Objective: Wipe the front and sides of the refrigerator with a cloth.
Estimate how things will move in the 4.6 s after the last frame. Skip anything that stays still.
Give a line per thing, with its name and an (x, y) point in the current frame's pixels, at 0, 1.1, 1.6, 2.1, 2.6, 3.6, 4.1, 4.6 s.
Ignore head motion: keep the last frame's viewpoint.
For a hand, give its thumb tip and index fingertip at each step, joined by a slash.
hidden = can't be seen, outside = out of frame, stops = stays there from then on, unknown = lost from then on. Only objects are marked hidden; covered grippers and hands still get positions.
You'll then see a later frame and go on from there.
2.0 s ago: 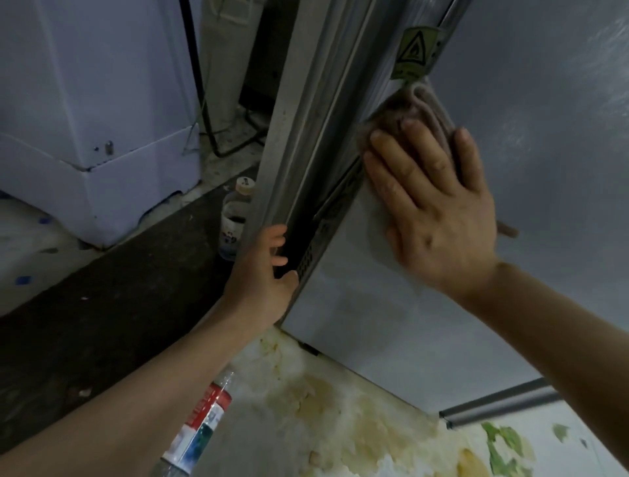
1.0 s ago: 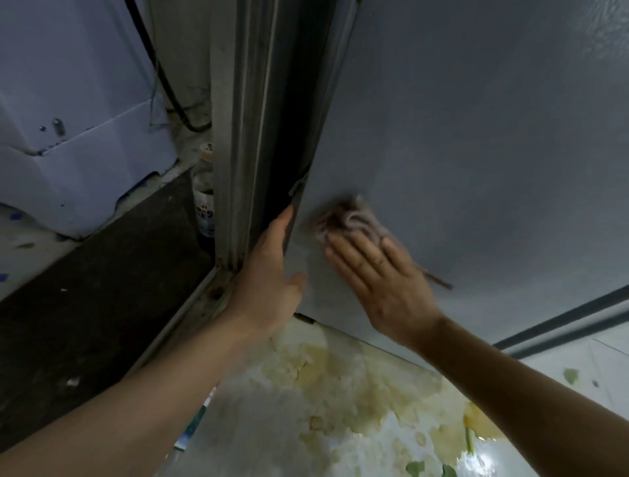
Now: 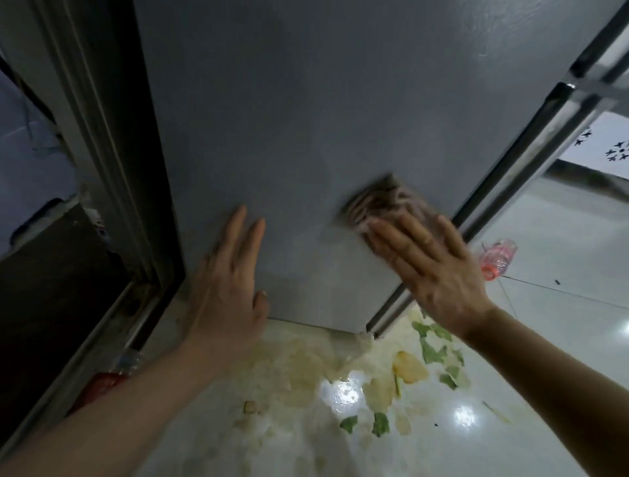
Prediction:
brown cleaning cloth: (386, 208) (365, 317) (381, 267) (326, 244) (273, 246) (208, 250) (194, 292) (266, 309)
left hand: (262, 293)/(256, 219) (277, 315)/(304, 265) (232, 318)/(255, 257) (200, 317)/(212, 252) (181, 307)/(171, 244) (171, 301)/(159, 247) (152, 317)/(143, 266) (196, 320)/(188, 266)
right hand: (411, 250)/(379, 226) (370, 332)/(361, 325) (370, 285)/(369, 270) (320, 265)/(317, 254) (278, 271)/(265, 259) (222, 281)/(202, 264) (200, 319)/(182, 309) (289, 323)/(254, 313)

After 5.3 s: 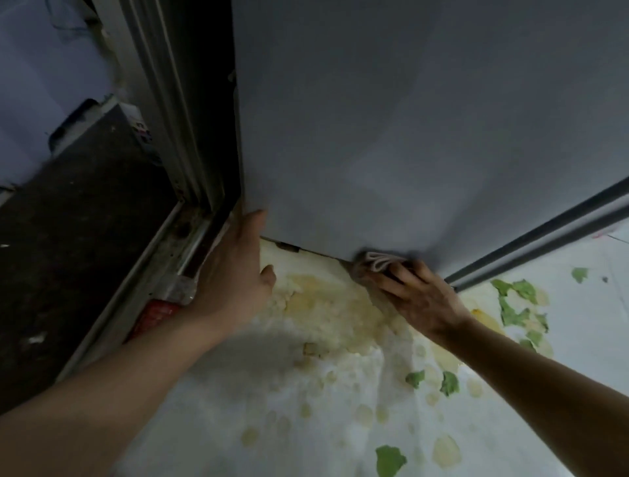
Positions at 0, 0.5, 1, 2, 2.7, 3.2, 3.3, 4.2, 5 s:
brown cleaning cloth: (379, 264) (353, 244) (460, 280) (556, 345) (470, 294) (620, 240) outside hidden hidden
left hand: (269, 266)/(271, 208) (289, 266)/(337, 228) (366, 273)/(421, 258) (418, 270)/(444, 256) (444, 255)/(468, 245) (563, 203)/(606, 168) (628, 149)/outside unknown
right hand: (406, 291)/(375, 273) (352, 274)/(322, 251) (481, 318)/(448, 297) (522, 337)/(521, 321) (437, 282)/(469, 283) (563, 231)/(604, 229) (609, 209)/outside unknown

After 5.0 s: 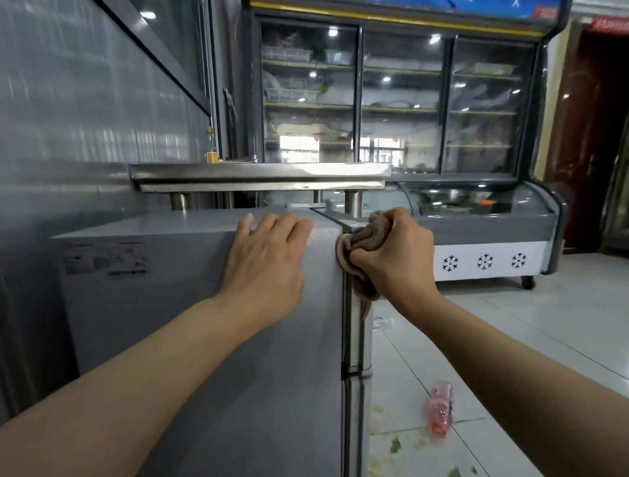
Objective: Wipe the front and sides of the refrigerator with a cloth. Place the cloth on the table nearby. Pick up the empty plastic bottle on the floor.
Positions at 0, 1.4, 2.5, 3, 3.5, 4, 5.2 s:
brown cleaning cloth: (363, 248) (398, 151) (356, 120) (339, 144) (343, 148) (343, 148) hidden
left hand: (298, 269)/(311, 219) (276, 176)/(299, 167) (322, 101)/(326, 100) (311, 117)/(311, 113) (250, 53)/(254, 63) unknown
right hand: (351, 246)/(375, 226) (407, 130)/(391, 125) (364, 101)/(358, 101) (360, 144)/(337, 134) (352, 100)/(306, 91) (357, 271)/(244, 247) outside

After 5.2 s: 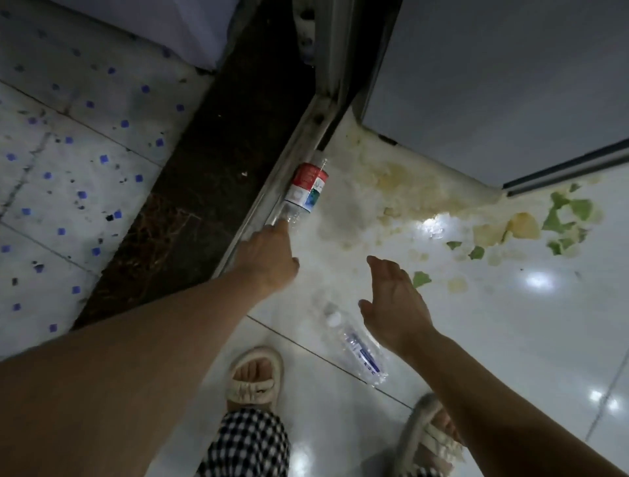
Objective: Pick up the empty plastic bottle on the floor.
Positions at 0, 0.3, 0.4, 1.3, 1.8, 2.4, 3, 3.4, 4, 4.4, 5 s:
large clear bottle with red label and cap: (304, 191) (304, 191) (309, 190) (335, 274) (519, 299) outside outside outside outside outside outside
small clear bottle with blue label: (358, 347) (358, 347) (358, 347) (360, 342) (614, 430) outside outside outside outside outside outside
left hand: (297, 256)/(285, 223) (301, 232)/(286, 198) (305, 226)/(290, 191) (328, 316)/(314, 279) (531, 370)/(514, 298) outside outside outside outside outside outside
right hand: (363, 296)/(370, 252) (341, 287)/(351, 251) (345, 289)/(355, 254) (352, 356)/(373, 334) (581, 434)/outside outside outside outside outside outside outside

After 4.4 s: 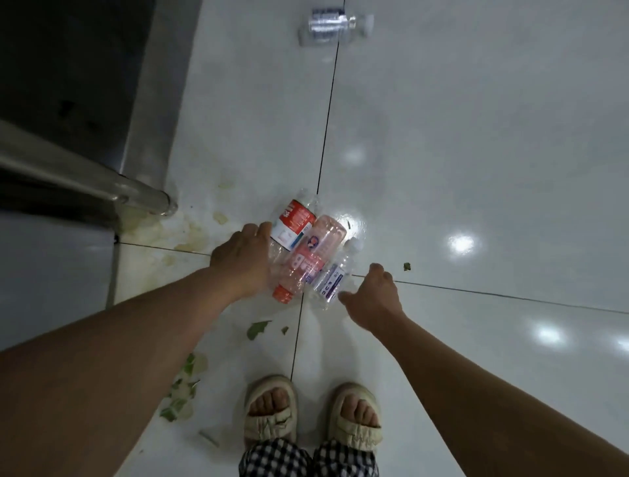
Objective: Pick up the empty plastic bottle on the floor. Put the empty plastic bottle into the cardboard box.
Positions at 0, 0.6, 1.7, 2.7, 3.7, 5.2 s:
large clear bottle with red label and cap: (290, 229) (272, 263) (272, 263) (272, 263) (285, 238) hidden
small clear bottle with blue label: (334, 25) (334, 25) (334, 25) (325, 23) (284, 149) hidden
left hand: (277, 270)/(269, 220) outside outside (333, 106)/(300, 116) (298, 219)/(271, 207) unknown
right hand: (339, 291)/(368, 270) outside outside (341, 36)/(334, 13) (298, 154)/(282, 139) unknown

